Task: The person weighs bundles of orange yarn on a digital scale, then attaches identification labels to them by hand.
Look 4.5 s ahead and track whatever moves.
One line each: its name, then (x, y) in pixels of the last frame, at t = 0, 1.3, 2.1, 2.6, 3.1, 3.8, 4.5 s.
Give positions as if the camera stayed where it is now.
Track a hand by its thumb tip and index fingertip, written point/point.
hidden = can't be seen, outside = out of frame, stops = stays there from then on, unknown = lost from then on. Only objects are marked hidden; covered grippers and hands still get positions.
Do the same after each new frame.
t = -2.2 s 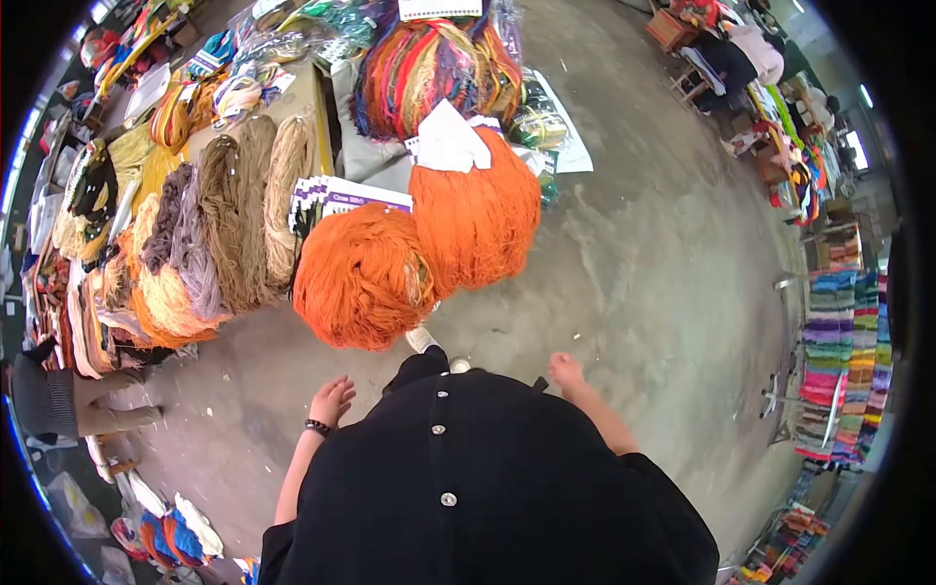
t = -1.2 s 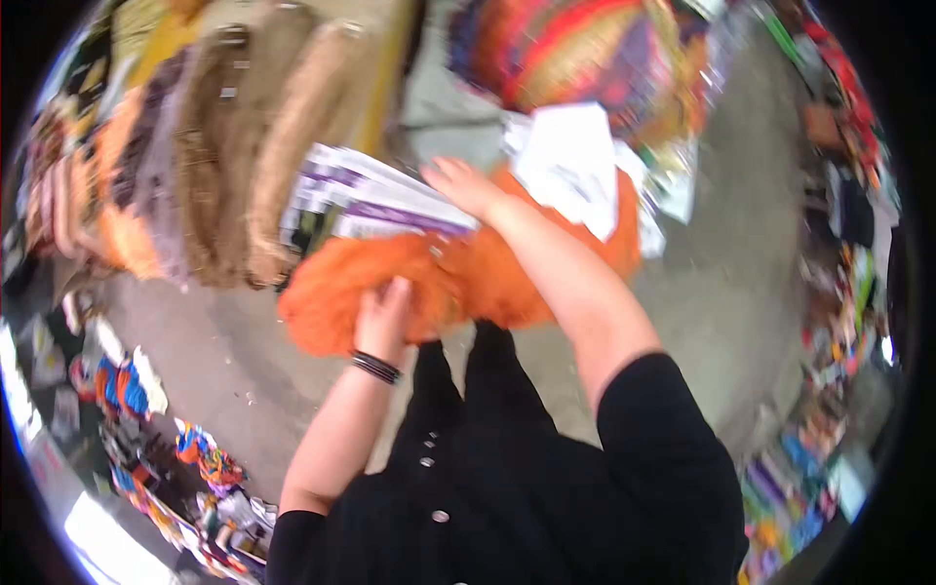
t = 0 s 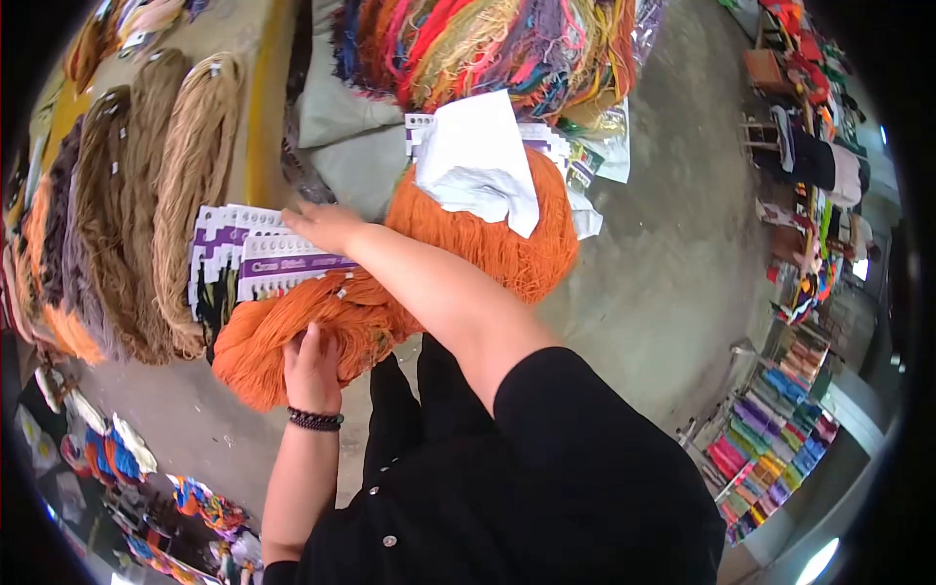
orange yarn bundle on purple-and-white cards: (292, 307) (272, 337) (260, 348) (278, 344) (256, 366) (248, 362) (311, 315)
left hand: (311, 328)/(298, 312) (309, 341)/(301, 318) (315, 386)/(301, 345) (289, 361)/(285, 351) (312, 375)/(300, 362) (288, 365)/(276, 351) (288, 325)/(287, 310)
right hand: (285, 217)/(303, 202) (317, 344)/(307, 302) (314, 395)/(299, 341) (316, 288)/(319, 279) (316, 371)/(310, 345) (274, 326)/(293, 322) (442, 269)/(448, 252)

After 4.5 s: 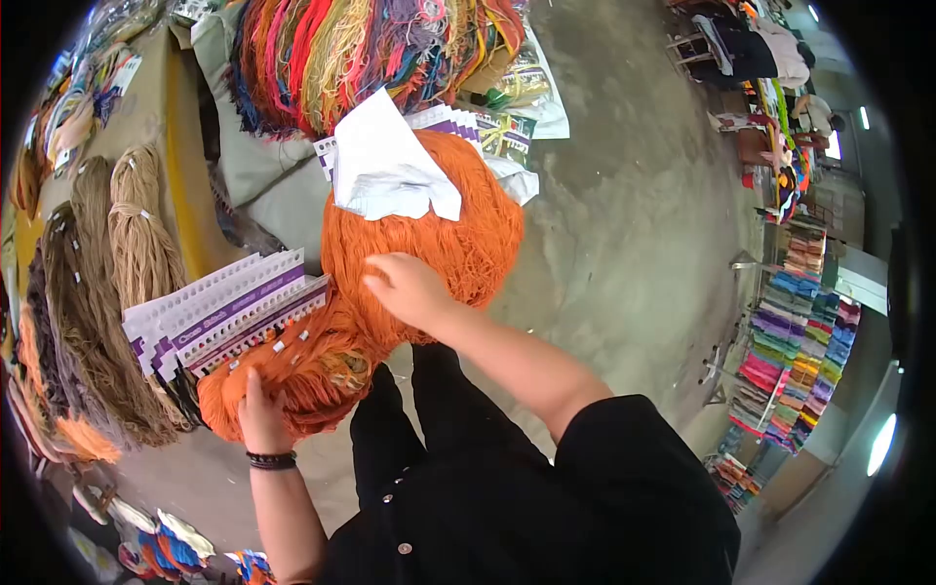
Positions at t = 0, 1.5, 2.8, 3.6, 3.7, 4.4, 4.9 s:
orange yarn bundle on purple-and-white cards: (271, 358) (269, 339) stops
orange yarn bundle with cards and paper sheet: (418, 222) (418, 221) (390, 268) (384, 296) stops
white plastic bag: (515, 178) (515, 178) (515, 178) (440, 185) (441, 178) (433, 189) (430, 191)
bundle of pink, peach and brown yarn skeins: hidden hidden (479, 177) (479, 177) (474, 180) (471, 201) (462, 207)
left hand: (254, 373)/(253, 360) (394, 273)/(370, 259) (403, 279)/(393, 264) (410, 300)/(393, 278) stops
right hand: (375, 278)/(378, 259) (458, 133)/(455, 132) (454, 288)/(431, 264) (482, 244)/(471, 239) (472, 226)/(450, 209) (495, 266)/(487, 258) (444, 220)/(418, 197)

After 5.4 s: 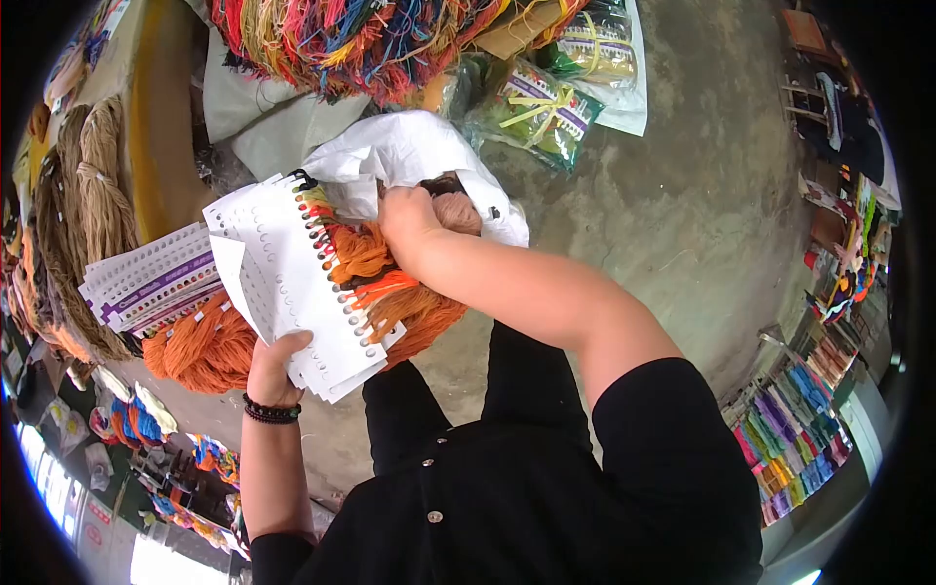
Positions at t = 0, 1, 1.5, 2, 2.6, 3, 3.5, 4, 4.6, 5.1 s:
white plastic bag: (412, 173) (394, 166) stops
bundle of pink, peach and brown yarn skeins: (436, 209) (403, 192) (406, 202) (416, 202) (414, 188) (415, 190) (420, 190) (412, 181) (404, 199) (407, 196)
right hand: (405, 234)/(404, 216) (407, 189)/(389, 165) (429, 268)/(420, 215) (436, 235)/(430, 203) (405, 243)/(383, 207) (409, 240)/(395, 181) (417, 225)/(410, 193) (407, 187)/(385, 167) (401, 250)/(400, 243) (426, 206)/(420, 178)

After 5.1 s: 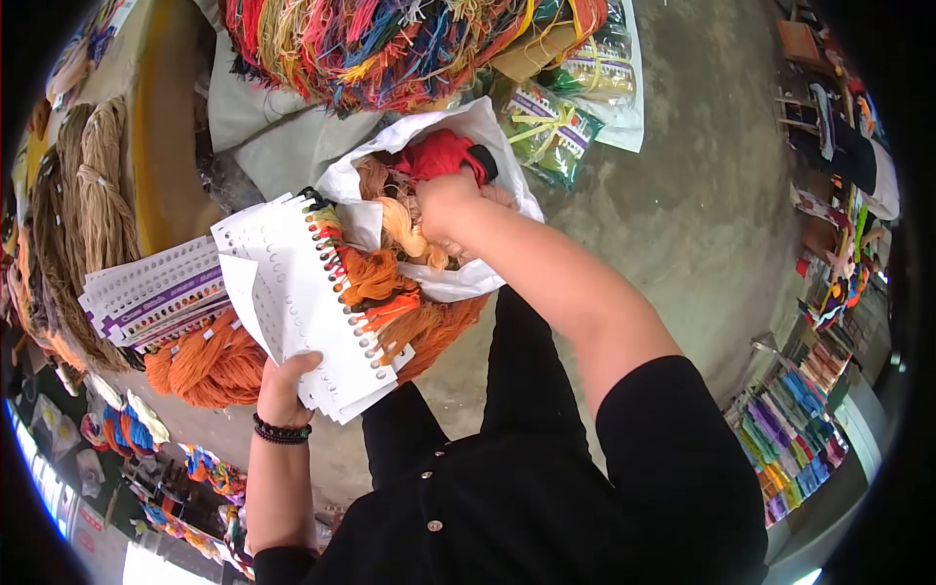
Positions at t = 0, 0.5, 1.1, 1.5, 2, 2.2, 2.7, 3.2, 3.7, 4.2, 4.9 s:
orange yarn bundle with cards and paper sheet: (331, 301) (333, 302) (331, 307) (332, 305) (378, 233) (384, 234) (414, 201) (414, 201) hidden hidden hidden
bundle of pink, peach and brown yarn skeins: (424, 216) (423, 216) (484, 206) hidden hidden hidden hidden (294, 570) (241, 546) (207, 550) (169, 553)
left hand: (316, 359)/(315, 317) (317, 359)/(315, 317) (314, 359)/(314, 317) (317, 355)/(315, 313) (351, 171)/(351, 193) (348, 173)/(365, 177) (317, 328)/(324, 304) (238, 512)/(249, 513) (260, 542)/(251, 539) (231, 551)/(223, 550) (186, 558)/(177, 556)
right hand: (438, 225)/(430, 197) (431, 223)/(421, 208) (556, 239)/(552, 196) unknown

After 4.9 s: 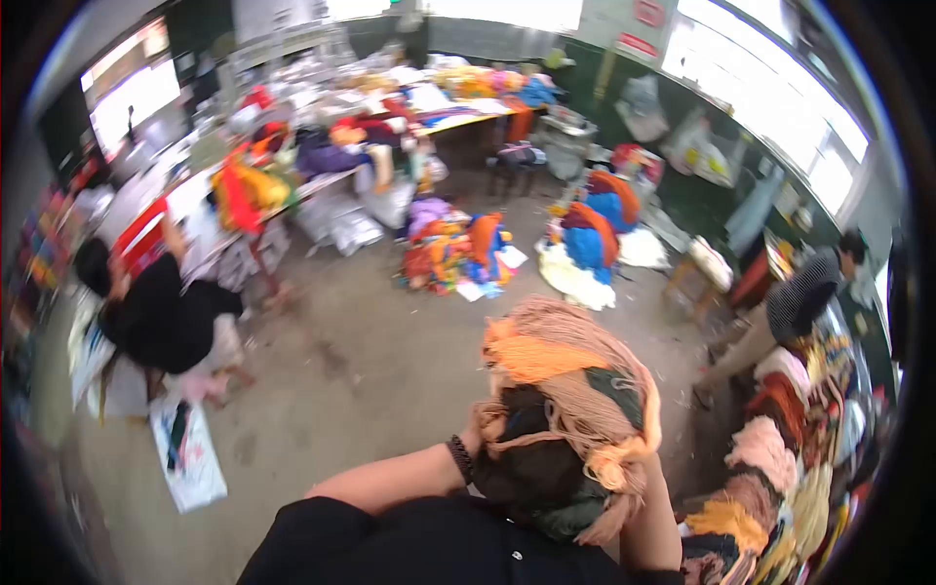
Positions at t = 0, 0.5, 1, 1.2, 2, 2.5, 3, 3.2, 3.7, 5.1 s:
bundle of pink, peach and brown yarn skeins: (563, 417) (652, 300) (633, 207) (622, 171) (592, 120) (576, 94) (579, 90) (580, 90) (575, 84) (482, 92)
left hand: (504, 395)/(534, 400) (612, 277)/(626, 282) (604, 197)/(617, 201) (597, 165)/(610, 168) (574, 119)/(583, 121) (562, 89)/(570, 90) (567, 89)/(575, 91) (568, 90)/(576, 92) (562, 85)/(569, 87) (474, 96)/(478, 99)

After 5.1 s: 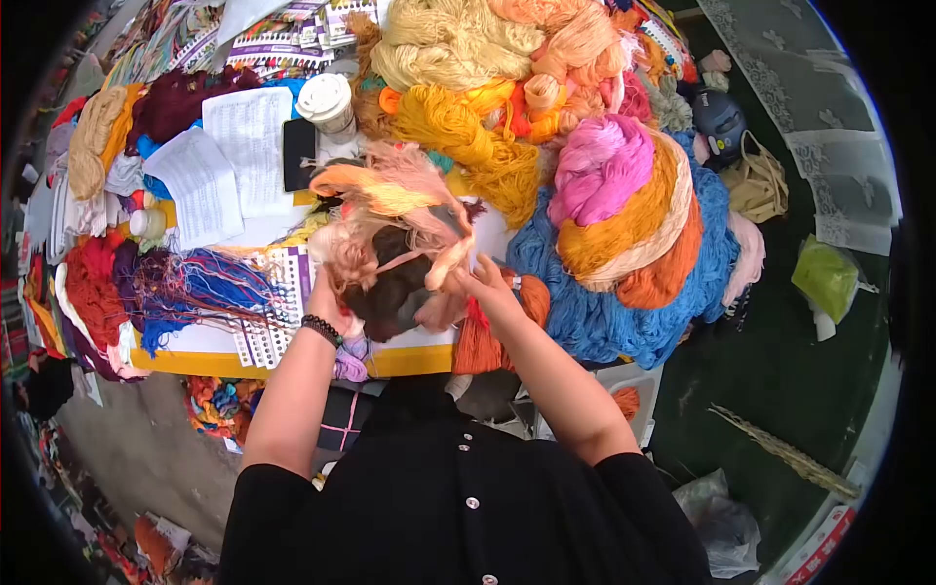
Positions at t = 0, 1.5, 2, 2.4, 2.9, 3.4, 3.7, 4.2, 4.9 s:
bundle of pink, peach and brown yarn skeins: (395, 241) (373, 245) (375, 248) (385, 244) (378, 247) (373, 251) (391, 247) (393, 248) (388, 256)
golden-orange yarn skein: hidden (328, 273) (336, 274) (322, 262) (439, 217) (476, 219) (450, 249) (443, 261) (433, 273)
rust-orange yarn skein: hidden hidden hidden hidden hidden (348, 278) (364, 262) (354, 273) (213, 333)
left hand: (327, 258)/(354, 262) (358, 295)/(351, 282) (335, 285)/(331, 269) (307, 277)/(299, 267) (316, 276)/(311, 259) (438, 317)/(439, 276) (366, 288)/(370, 277) (342, 305)/(332, 310) (141, 414)/(150, 407)
right hand: (460, 270)/(468, 253) (387, 288)/(387, 274) (381, 282)/(391, 271) (390, 277)/(393, 267) (412, 231)/(402, 227) (437, 232)/(439, 227) (435, 253)/(437, 232) (438, 264)/(442, 246) (432, 274)/(437, 256)

